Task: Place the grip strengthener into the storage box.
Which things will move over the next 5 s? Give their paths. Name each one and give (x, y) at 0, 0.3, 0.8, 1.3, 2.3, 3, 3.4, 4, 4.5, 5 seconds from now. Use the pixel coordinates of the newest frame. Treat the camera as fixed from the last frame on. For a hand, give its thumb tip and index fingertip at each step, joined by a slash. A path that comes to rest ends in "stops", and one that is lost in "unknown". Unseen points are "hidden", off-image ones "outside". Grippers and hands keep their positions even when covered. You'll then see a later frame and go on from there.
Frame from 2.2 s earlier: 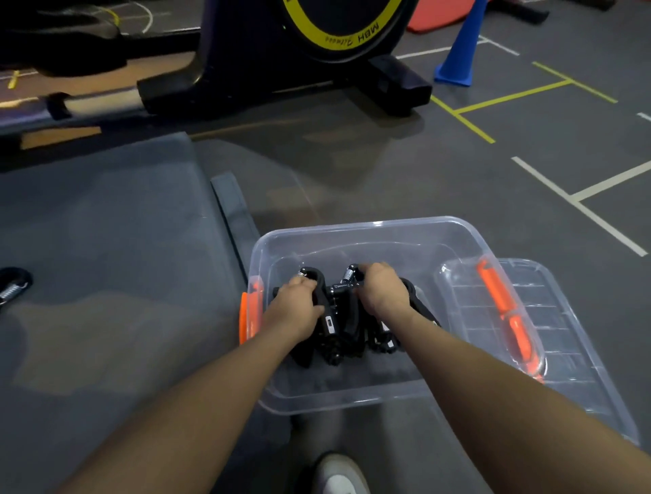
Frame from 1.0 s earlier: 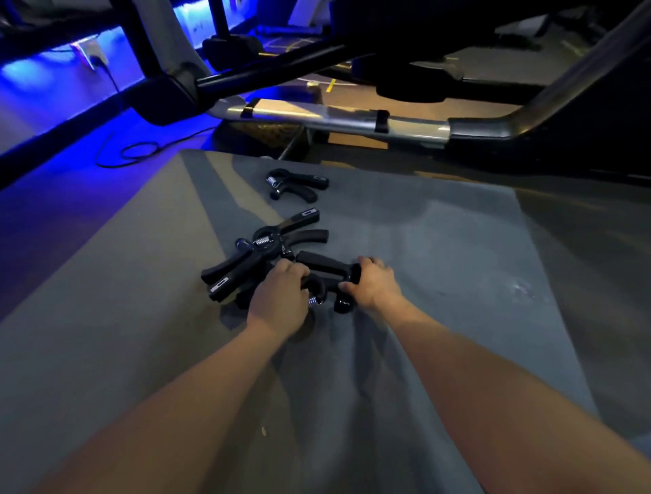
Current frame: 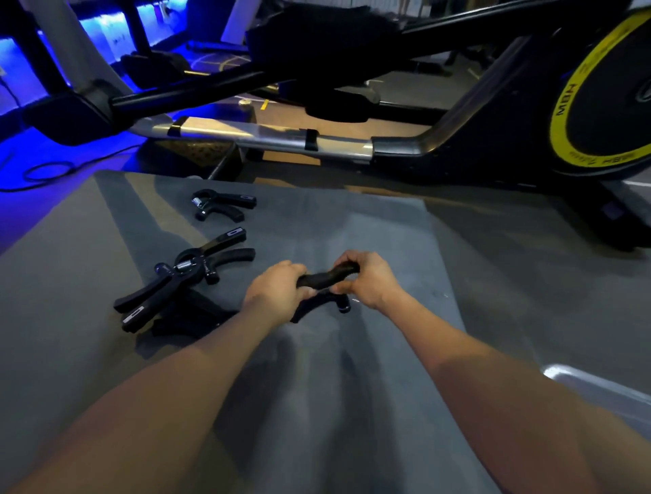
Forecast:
black grip strengthener: (323, 288) (378, 264) outside outside outside outside outside hidden hidden hidden
black grip strengthener: (193, 318) (193, 318) (193, 318) (193, 318) (193, 318) (193, 318) (193, 318) (193, 318) (208, 322) (235, 324)
left hand: (313, 285)/(307, 278) (381, 274)/(374, 266) (602, 408)/(612, 378) (574, 457)/(559, 415) (571, 448)/(556, 408) (567, 444)/(554, 404) (580, 426)/(553, 389) (247, 357)/(241, 333) (192, 362)/(191, 328) (226, 357)/(230, 329)
right hand: (332, 288)/(333, 268) (380, 248)/(388, 272) (643, 368)/(639, 366) outside outside outside outside (303, 339)/(319, 321) (231, 324)/(245, 311) (264, 317)/(276, 312)

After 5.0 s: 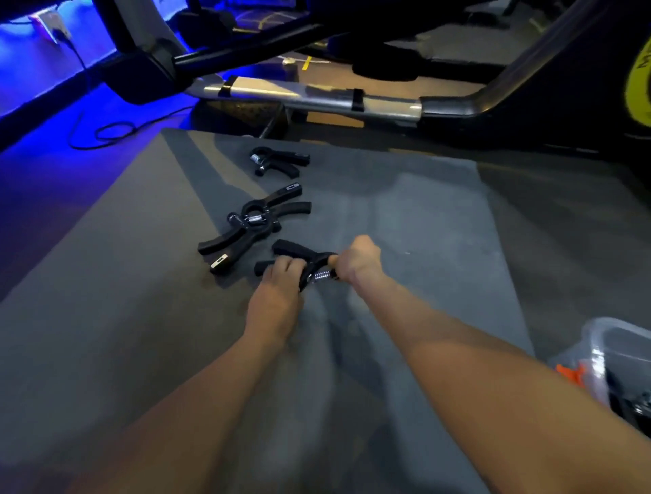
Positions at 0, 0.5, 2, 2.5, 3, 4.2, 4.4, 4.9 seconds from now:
black grip strengthener: (303, 265) (616, 287) outside outside outside stops
black grip strengthener: (236, 238) (236, 238) (236, 238) (236, 238) (236, 238) (249, 237) (250, 242) (337, 220)
black grip strengthener: (278, 208) (278, 208) (278, 208) (278, 208) (278, 208) (279, 208) (291, 215) (399, 210)
left hand: (301, 288)/(303, 266) (570, 265)/(557, 259) outside outside (650, 370)/(632, 342) (249, 249)/(238, 238) (245, 251)/(238, 243) (342, 240)/(331, 229)
right hand: (331, 258)/(340, 256) (606, 293)/(592, 286) outside outside outside (293, 215)/(287, 196) (305, 217)/(298, 213) (431, 226)/(424, 219)

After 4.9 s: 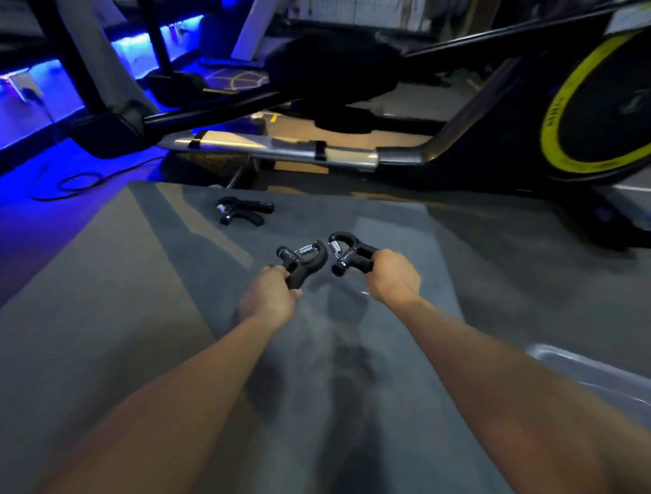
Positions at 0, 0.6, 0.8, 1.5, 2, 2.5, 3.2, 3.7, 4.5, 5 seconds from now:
black grip strengthener: (299, 265) (506, 376) (511, 394) (569, 394) (606, 392) (593, 378) (588, 396) (615, 396) outside outside
black grip strengthener: (354, 255) (623, 392) outside (606, 387) (644, 397) (642, 399) (634, 396) (647, 398) outside outside
left hand: (298, 287)/(289, 277) (449, 347)/(457, 364) (447, 355)/(464, 378) (478, 347)/(510, 362) (508, 325)/(529, 353) (557, 326)/(557, 350) (550, 327)/(549, 337) (568, 345)/(557, 341) outside outside
right hand: (380, 270)/(375, 263) (565, 367)/(551, 367) (561, 340)/(571, 354) (532, 335)/(526, 347) (543, 339)/(538, 359) (532, 354)/(544, 348) (576, 341)/(558, 313) (586, 368)/(558, 361) outside outside

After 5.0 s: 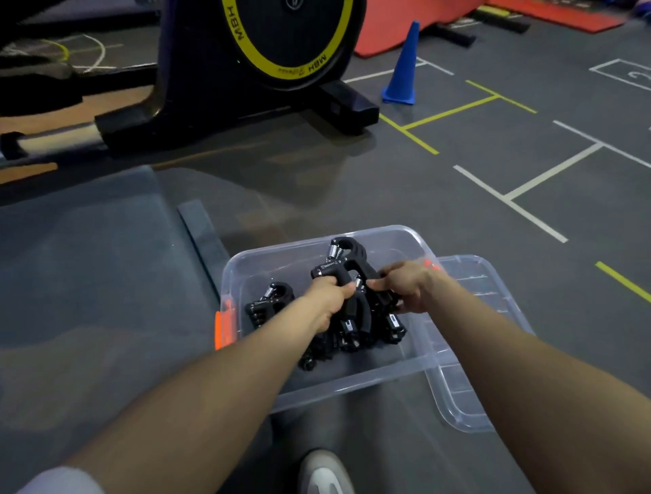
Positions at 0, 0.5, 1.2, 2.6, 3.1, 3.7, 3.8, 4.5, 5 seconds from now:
black grip strengthener: (351, 278) (372, 297) (369, 303) hidden hidden hidden hidden hidden hidden
black grip strengthener: (353, 271) (373, 289) (370, 295) hidden hidden hidden hidden hidden (380, 307)
black grip strengthener: outside outside outside outside outside outside outside (58, 231) (288, 257)
left hand: (357, 286)/(355, 285) (366, 308)/(353, 293) (365, 314)/(352, 288) outside outside outside outside (44, 246)/(28, 249) (266, 262)/(271, 257)
right hand: (368, 287)/(368, 289) (386, 296)/(385, 298) (382, 304)/(388, 299) outside outside outside outside (85, 223)/(99, 227) (326, 268)/(329, 267)

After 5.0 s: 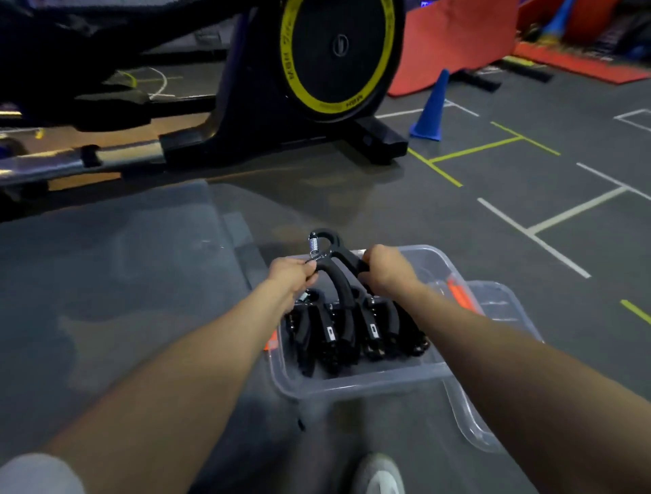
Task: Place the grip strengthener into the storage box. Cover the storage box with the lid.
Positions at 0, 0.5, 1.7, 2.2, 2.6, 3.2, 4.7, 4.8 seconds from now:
black grip strengthener: (334, 262) (352, 311) (369, 325) (369, 325) (369, 325) (369, 325) hidden hidden
clear lid with orange handle: (490, 341) (490, 341) (490, 341) (490, 341) (497, 356) (557, 364) (363, 289) (361, 291)
left hand: (314, 265)/(317, 262) (342, 316)/(333, 295) (422, 326)/(413, 300) (503, 442)/(499, 413) (476, 434)/(479, 415) (560, 440)/(568, 420) (272, 288)/(271, 289) (270, 292)/(264, 293)
right hand: (368, 273)/(369, 273) (366, 318)/(374, 310) (463, 325)/(465, 311) (535, 445)/(535, 422) (512, 454)/(503, 426) (593, 446)/(579, 421) (474, 313)/(493, 311) (474, 316)/(490, 310)

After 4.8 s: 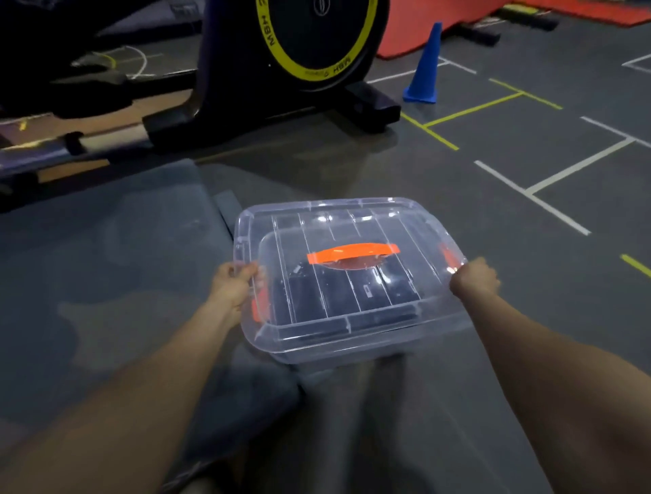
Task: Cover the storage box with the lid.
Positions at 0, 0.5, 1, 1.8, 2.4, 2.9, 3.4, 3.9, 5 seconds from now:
clear lid with orange handle: (352, 261) (365, 271) (364, 276) (354, 277) (354, 276) (372, 274) (366, 274) stops
left hand: (256, 266)/(251, 267) (275, 278)/(280, 285) (270, 282)/(255, 282) (436, 264)/(425, 238) (433, 267)/(425, 242) (260, 290)/(245, 282) (269, 298)/(265, 302) (273, 298)/(262, 299) (345, 353)/(340, 302)
right hand: (462, 277)/(478, 270) (482, 279)/(485, 275) (480, 290)/(483, 284) (451, 266)/(453, 278) (460, 263)/(462, 259) (290, 291)/(294, 270) (279, 301)/(286, 265) (283, 304)/(285, 262) (402, 345)/(391, 298)

